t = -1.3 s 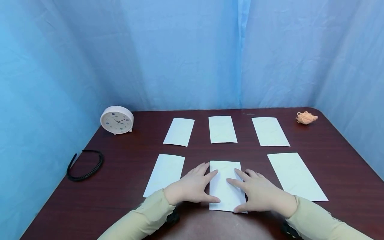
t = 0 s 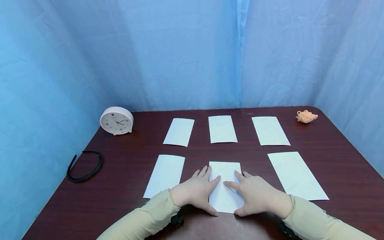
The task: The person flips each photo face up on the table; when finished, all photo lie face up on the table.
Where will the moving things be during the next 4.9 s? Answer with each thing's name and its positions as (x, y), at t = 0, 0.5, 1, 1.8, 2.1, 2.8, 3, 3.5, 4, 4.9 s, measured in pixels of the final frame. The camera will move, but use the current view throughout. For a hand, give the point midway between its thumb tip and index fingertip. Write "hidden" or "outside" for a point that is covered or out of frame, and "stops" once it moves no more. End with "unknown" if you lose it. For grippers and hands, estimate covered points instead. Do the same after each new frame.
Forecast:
sunset road photo with white back: (226, 187) (226, 187) (226, 186) (227, 183) (225, 178) (226, 162) (227, 161) (229, 165) (229, 155) (220, 163)
left hand: (222, 192) (222, 191) (223, 193) (224, 190) (222, 187) (218, 166) (217, 163) (216, 160) (212, 152) (206, 147)
right hand: (232, 195) (233, 197) (235, 199) (240, 197) (236, 189) (242, 156) (244, 151) (248, 143) (254, 139) (253, 146)

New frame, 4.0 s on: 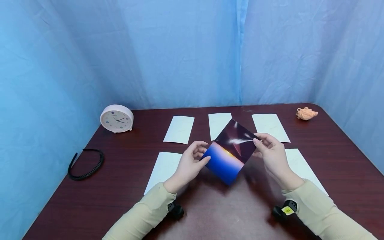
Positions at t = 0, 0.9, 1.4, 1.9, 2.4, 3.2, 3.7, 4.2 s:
sunset road photo with white back: (229, 153) (220, 161) (214, 169) (214, 171) (218, 174) (221, 167) (225, 150) (226, 145)
left hand: (212, 150) (206, 145) (208, 145) (212, 146) (217, 147) (201, 132) (199, 134) (210, 140)
right hand: (254, 137) (253, 144) (243, 150) (234, 156) (232, 165) (238, 161) (244, 151) (245, 148)

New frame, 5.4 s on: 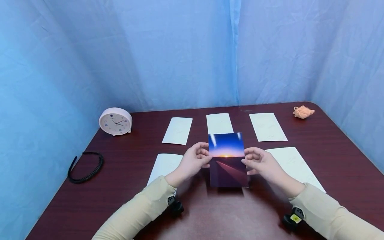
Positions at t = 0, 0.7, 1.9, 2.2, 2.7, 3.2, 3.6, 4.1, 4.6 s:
sunset road photo with white back: (228, 160) (227, 172) (229, 177) (229, 178) (228, 177) (226, 174) stops
left hand: (214, 151) (215, 162) (216, 168) (216, 167) (215, 165) (216, 154) (224, 149) (237, 144) (255, 147)
right hand: (244, 156) (242, 168) (244, 173) (244, 172) (245, 171) (258, 166) (281, 162) (303, 168) (305, 178)

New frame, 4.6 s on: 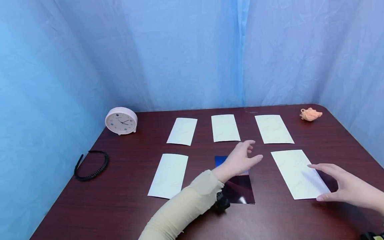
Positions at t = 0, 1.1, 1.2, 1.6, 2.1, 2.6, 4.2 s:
pink silhouette photo with white back: (301, 174) (298, 174) (297, 174) (296, 174) (295, 173) (294, 173) (304, 161)
left hand: (261, 149) (290, 173) (290, 174) (289, 174) (289, 177) (291, 182) (290, 161)
right hand: (312, 181) (308, 187) (307, 187) (305, 185) (304, 185) (304, 186) (309, 163)

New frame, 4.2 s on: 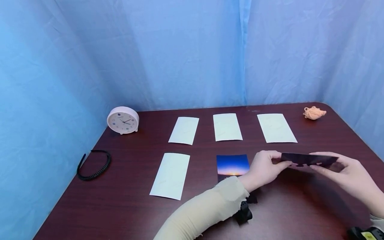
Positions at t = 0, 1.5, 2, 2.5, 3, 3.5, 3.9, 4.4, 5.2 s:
pink silhouette photo with white back: (308, 161) (304, 136) (299, 135) (294, 141) (285, 157) (271, 175) (273, 175) (277, 167) (290, 162)
left hand: (293, 161) (280, 146) (275, 143) (265, 140) (262, 138) (264, 144) (266, 143) (258, 135) (270, 149)

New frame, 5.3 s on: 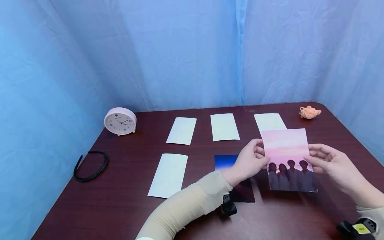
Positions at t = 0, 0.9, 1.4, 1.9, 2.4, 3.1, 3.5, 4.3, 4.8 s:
pink silhouette photo with white back: (289, 160) (295, 164) (295, 168) (294, 172) stops
left hand: (270, 149) (276, 150) (276, 158) unknown
right hand: (306, 153) (308, 156) (306, 163) (306, 164) (306, 163) (306, 161) (297, 159) (250, 156) (221, 162)

